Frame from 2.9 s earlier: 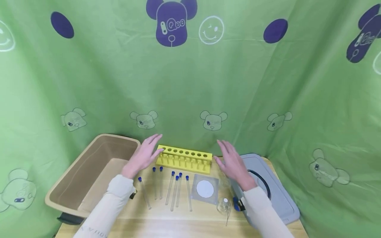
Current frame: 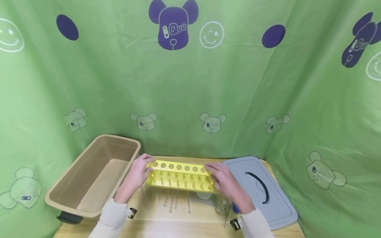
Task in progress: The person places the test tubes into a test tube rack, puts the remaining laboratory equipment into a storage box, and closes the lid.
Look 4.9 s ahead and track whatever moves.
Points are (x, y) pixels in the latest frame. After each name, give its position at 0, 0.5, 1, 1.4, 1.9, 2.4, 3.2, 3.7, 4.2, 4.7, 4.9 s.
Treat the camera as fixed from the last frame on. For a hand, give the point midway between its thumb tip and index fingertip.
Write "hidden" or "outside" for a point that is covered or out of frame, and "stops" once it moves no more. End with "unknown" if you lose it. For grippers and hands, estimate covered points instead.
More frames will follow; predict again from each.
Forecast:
yellow test tube rack: (180, 175) (179, 203) (177, 221) stops
blue-capped test tube: (188, 197) (188, 197) (188, 197) (188, 197) (188, 197) (188, 197) (188, 197) (188, 197) (187, 192) (186, 177) (188, 175)
left hand: (165, 164) (162, 193) (159, 211) stops
right hand: (216, 170) (217, 196) (214, 211) (213, 212) (211, 211) (208, 202) (196, 171) (195, 177) (195, 175) (193, 160) (196, 157)

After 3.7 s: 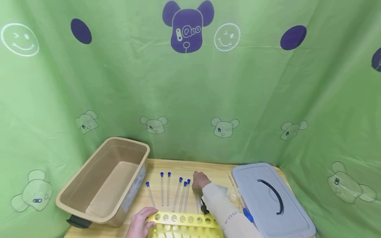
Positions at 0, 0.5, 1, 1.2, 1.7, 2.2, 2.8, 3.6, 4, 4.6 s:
blue-capped test tube: (197, 200) (197, 199) (197, 186) (200, 184) (215, 202) (229, 223) (224, 228) (220, 228) (219, 229) hidden
right hand: (205, 182) (204, 180) (203, 165) (206, 163) (222, 179) (238, 202) (234, 212) (231, 217) (229, 215) (207, 184)

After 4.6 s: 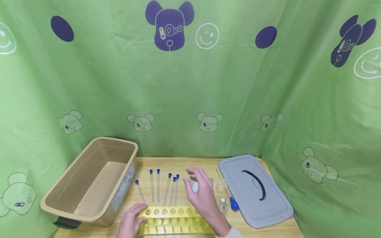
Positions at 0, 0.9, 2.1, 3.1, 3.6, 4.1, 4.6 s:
blue-capped test tube: (176, 190) (176, 190) (176, 191) (182, 165) (193, 179) (202, 196) (201, 204)
right hand: (194, 174) (185, 169) (187, 176) (193, 149) (206, 165) (213, 185) (212, 195)

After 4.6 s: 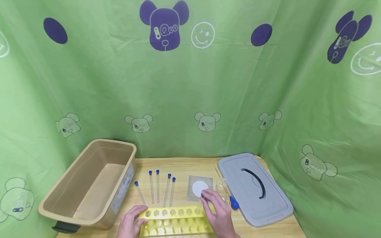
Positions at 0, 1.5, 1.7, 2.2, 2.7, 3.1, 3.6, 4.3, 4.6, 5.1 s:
blue-capped test tube: (171, 194) (171, 194) (171, 194) (171, 194) (171, 194) (171, 194) (171, 194) (171, 194) (171, 188) (176, 167)
right hand: (211, 195) (208, 203) (205, 199) (187, 179) (183, 168) (181, 178) (184, 179) (182, 179) (181, 171) (186, 151)

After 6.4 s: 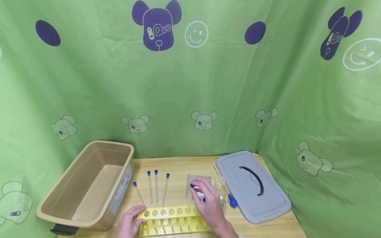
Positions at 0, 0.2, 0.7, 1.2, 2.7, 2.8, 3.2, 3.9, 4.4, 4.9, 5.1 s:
blue-capped test tube: (190, 198) (188, 203) (187, 210) (186, 212) (189, 214) stops
left hand: (156, 212) (157, 212) (156, 211) (156, 212) (156, 212) (156, 212) (157, 213) (148, 190) (150, 192) stops
right hand: (199, 185) (197, 191) (193, 199) (193, 205) (221, 202) (219, 204) (216, 207) stops

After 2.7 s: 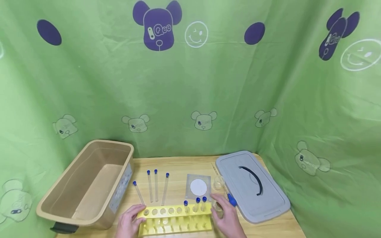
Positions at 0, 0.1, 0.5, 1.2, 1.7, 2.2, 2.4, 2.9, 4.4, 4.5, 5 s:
blue-capped test tube: (139, 196) (139, 196) (139, 196) (139, 196) (141, 196) (141, 196) (141, 196) (137, 186) (180, 207) (181, 209) (181, 212)
left hand: (156, 211) (156, 211) (156, 212) (147, 189) (149, 191) (148, 192) (148, 193) (146, 181) (192, 201) (193, 202) (194, 205)

